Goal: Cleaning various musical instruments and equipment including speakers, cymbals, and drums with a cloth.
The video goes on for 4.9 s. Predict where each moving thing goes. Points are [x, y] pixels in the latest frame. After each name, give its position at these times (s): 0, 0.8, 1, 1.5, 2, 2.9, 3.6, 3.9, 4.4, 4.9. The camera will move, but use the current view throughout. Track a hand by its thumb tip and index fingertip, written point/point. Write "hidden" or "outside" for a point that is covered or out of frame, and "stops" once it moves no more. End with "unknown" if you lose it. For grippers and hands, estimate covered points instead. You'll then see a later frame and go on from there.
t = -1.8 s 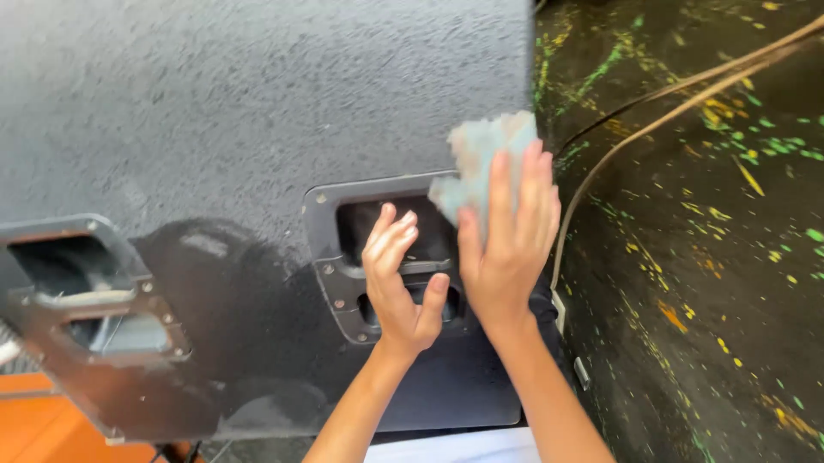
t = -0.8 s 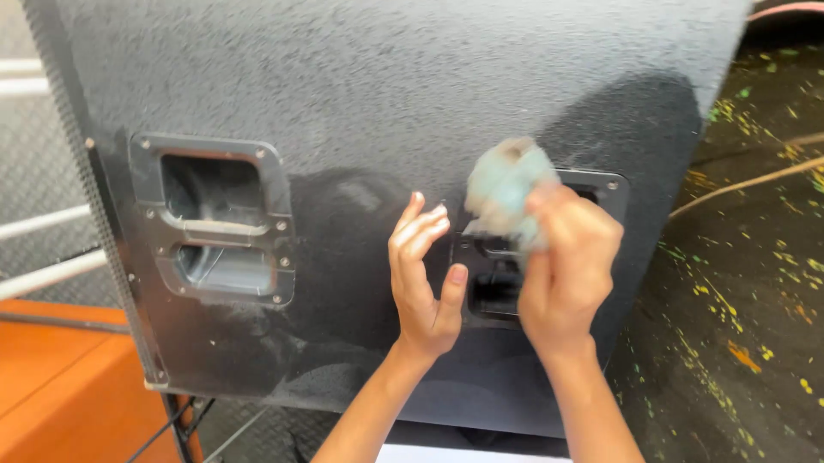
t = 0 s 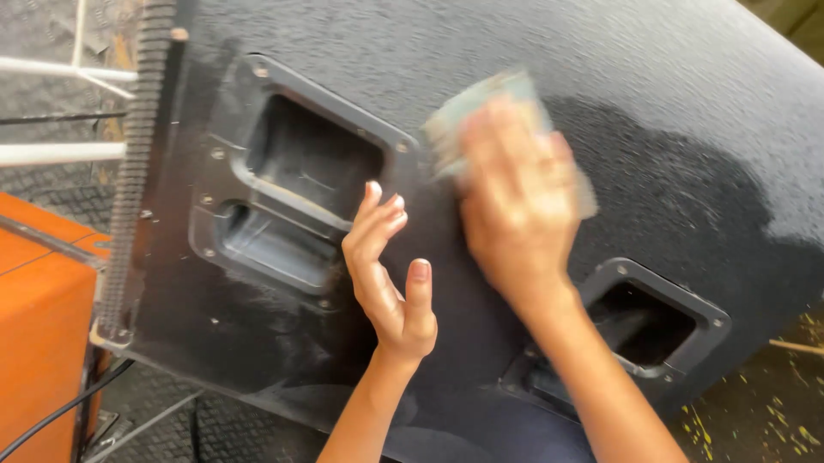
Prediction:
blue-grey cleaning cloth: [500, 131] outside [227, 118] [339, 243] [693, 275] [778, 117] [588, 45] outside outside outside
left hand: [423, 257]/[400, 217] [193, 147]/[184, 118] [168, 159]/[160, 128] [317, 272]/[313, 223] [666, 330]/[661, 292] [786, 246]/[775, 211] [451, 94]/[432, 68] outside outside outside
right hand: [478, 181]/[475, 125] [261, 4]/outside [239, 182]/[206, 150] [375, 255]/[352, 222] [671, 319]/[680, 280] [724, 188]/[765, 125] [566, 93]/[563, 13] [404, 32]/outside outside outside

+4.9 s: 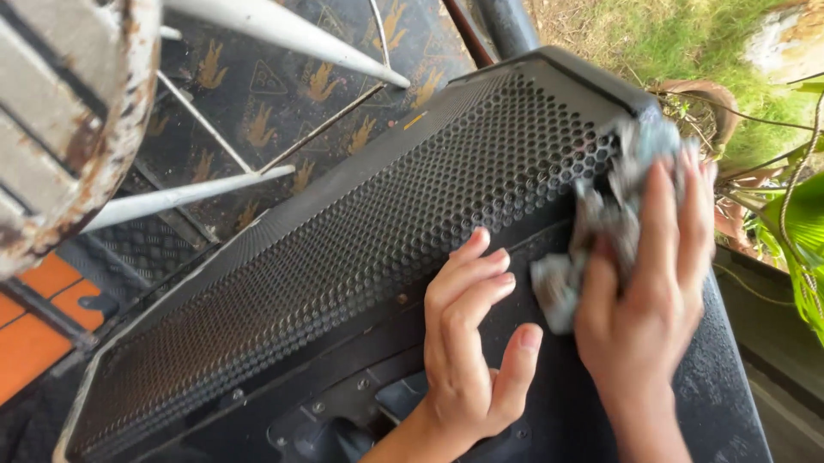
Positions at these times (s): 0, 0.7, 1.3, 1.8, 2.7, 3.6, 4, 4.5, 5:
blue-grey cleaning cloth: [615, 212] outside hidden hidden hidden hidden hidden hidden hidden
left hand: [534, 324]/[504, 278] outside unknown
right hand: [602, 253]/[640, 176] outside outside outside unknown

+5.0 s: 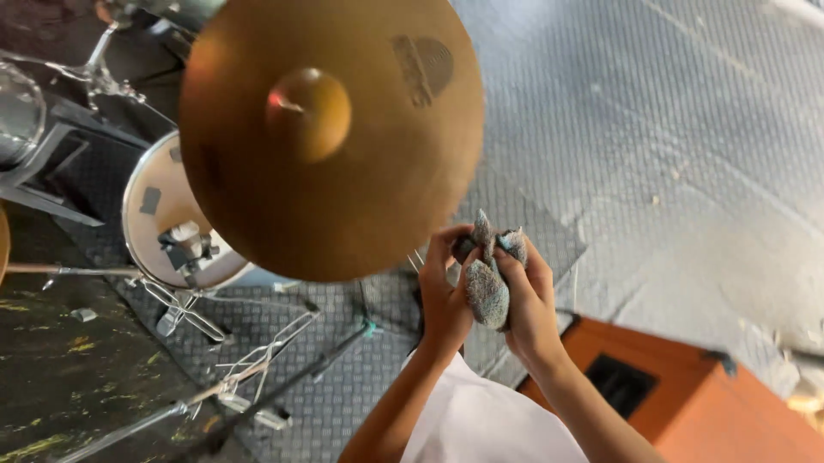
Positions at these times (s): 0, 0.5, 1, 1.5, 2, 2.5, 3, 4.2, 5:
blue-grey cleaning cloth: [488, 270] [424, 74] outside [325, 20] [302, 64] [306, 66] [292, 71] [305, 159] [326, 147]
large bronze Sabian cymbal: [319, 118] [319, 118] [319, 118] [323, 138] [321, 132] [322, 124] [323, 133] [300, 100] [303, 116]
left hand: [478, 250]/[473, 232] [405, 51]/[404, 40] outside [354, 40]/[324, 31] [362, 97]/[339, 91] [342, 89]/[317, 88] [327, 72]/[309, 78] [331, 162]/[329, 192] [321, 162]/[311, 176]
right hand: [502, 249]/[488, 237] [432, 58]/[419, 54] outside [330, 21]/[304, 13] [314, 65]/[288, 59] [313, 65]/[285, 64] [313, 73]/[281, 71] [302, 161]/[306, 168] [345, 136]/[340, 136]

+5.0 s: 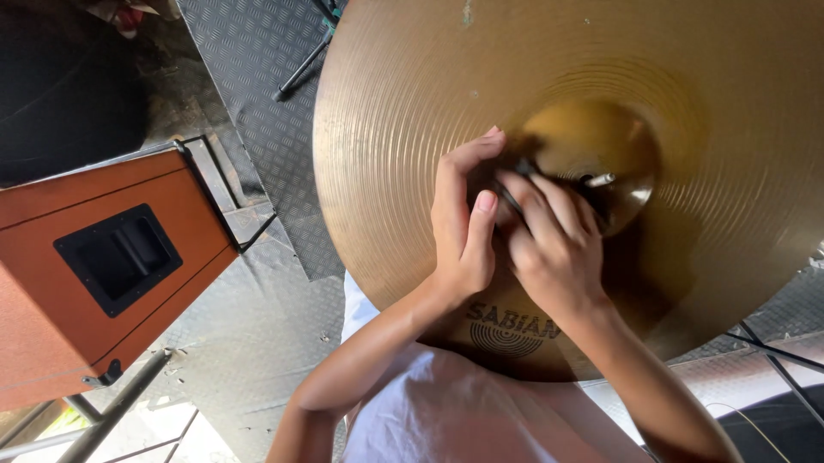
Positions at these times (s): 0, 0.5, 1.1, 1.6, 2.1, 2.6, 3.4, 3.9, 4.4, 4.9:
blue-grey cleaning cloth: [519, 186] [651, 175] [597, 176] [483, 240] [485, 292] [469, 252] [628, 302] [582, 320] [529, 345] [554, 322]
large bronze Sabian cymbal: [590, 165] [594, 171] [635, 190] [568, 208] [587, 215] [577, 211] [606, 201] [621, 217] [596, 223] [600, 249]
left hand: [488, 193]/[489, 149] [561, 206]/[558, 164] [538, 205]/[534, 181] [464, 239]/[463, 219] [492, 259]/[495, 244] [448, 264]/[451, 251] [559, 299]/[568, 288] [586, 338]/[589, 323] [578, 346]/[574, 335] [506, 355]/[509, 348]
right hand: [512, 222]/[517, 215] [654, 179]/[662, 157] [615, 153]/[615, 164] [462, 263]/[468, 220] [481, 298]/[483, 281] [456, 276]/[462, 263] [612, 297]/[631, 296] [570, 347]/[572, 343] [506, 367]/[516, 360] [533, 336]/[551, 328]

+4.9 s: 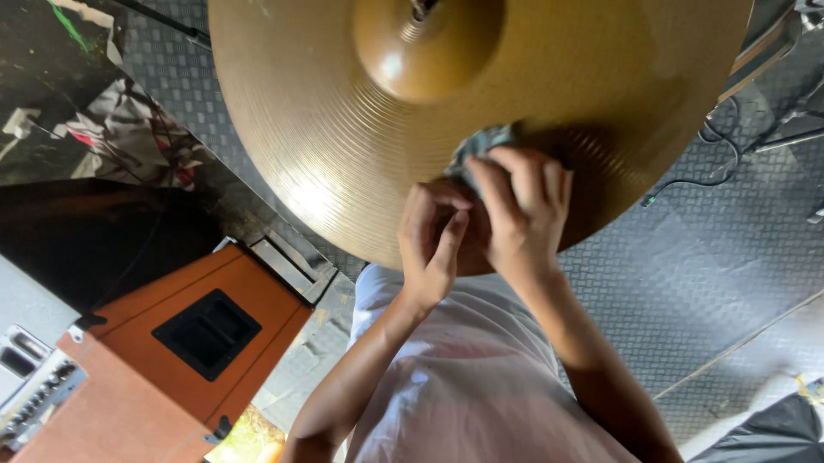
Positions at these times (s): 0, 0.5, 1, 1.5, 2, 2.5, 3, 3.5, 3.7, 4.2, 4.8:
blue-grey cleaning cloth: [484, 154] [414, 190] [415, 214] [527, 193] [527, 239] [551, 188] [506, 243] [586, 171] [505, 153] [570, 116] [467, 119]
large bronze Sabian cymbal: [435, 32] [420, 48] [417, 54] [432, 50] [444, 52] [437, 37] [435, 60] [439, 52] [435, 46] [437, 36] [431, 40]
left hand: [457, 213]/[458, 206] [382, 241]/[401, 191] [396, 263]/[420, 211] [458, 233]/[515, 210] [539, 274]/[551, 179] [512, 279]/[505, 188] [493, 265]/[484, 196] [497, 268]/[525, 194] [530, 252]/[541, 183] [499, 259]/[504, 179] [558, 251]/[499, 179]
right hand: [479, 183]/[481, 160] [386, 257]/[388, 198] [401, 257]/[404, 227] [509, 224]/[513, 187] [503, 254]/[517, 234] [551, 219]/[553, 186] [504, 265]/[503, 240] [586, 196]/[590, 168] [526, 189]/[528, 163] [563, 143]/[571, 114] [480, 161]/[472, 126]

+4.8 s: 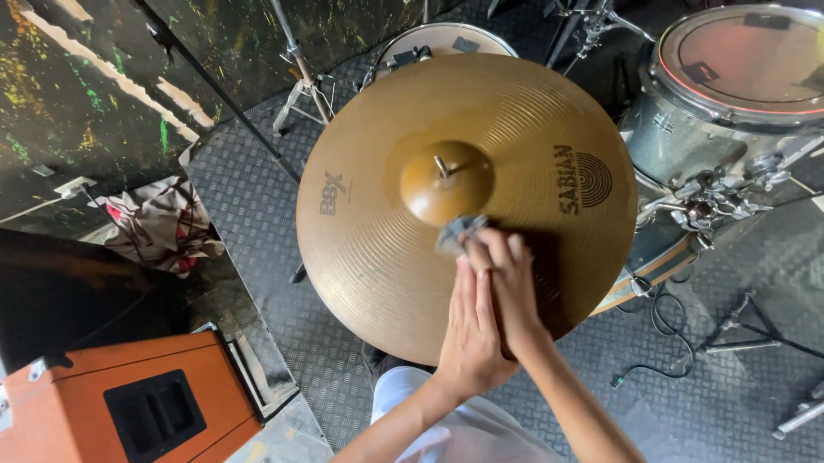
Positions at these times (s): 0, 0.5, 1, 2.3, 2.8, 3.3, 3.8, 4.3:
blue-grey cleaning cloth: [463, 235] [489, 239] [443, 236] [509, 270] [537, 287] [485, 294] [539, 293] [563, 251]
large bronze Sabian cymbal: [449, 184] [449, 178] [446, 174] [443, 176] [444, 177] [438, 179] [447, 184] [464, 193]
left hand: [521, 348]/[481, 271] [463, 360]/[489, 271] [431, 237]/[458, 184] [456, 251]/[476, 204] [461, 246]/[481, 214] [457, 257]/[476, 225] [464, 352]/[509, 316] [520, 322]/[533, 269]
right hand: [469, 265]/[466, 240] [494, 265]/[497, 241] [434, 268]/[439, 248] [493, 284]/[513, 267] [518, 296]/[537, 284] [462, 305]/[490, 295] [540, 309]/[562, 296] [548, 269]/[567, 250]

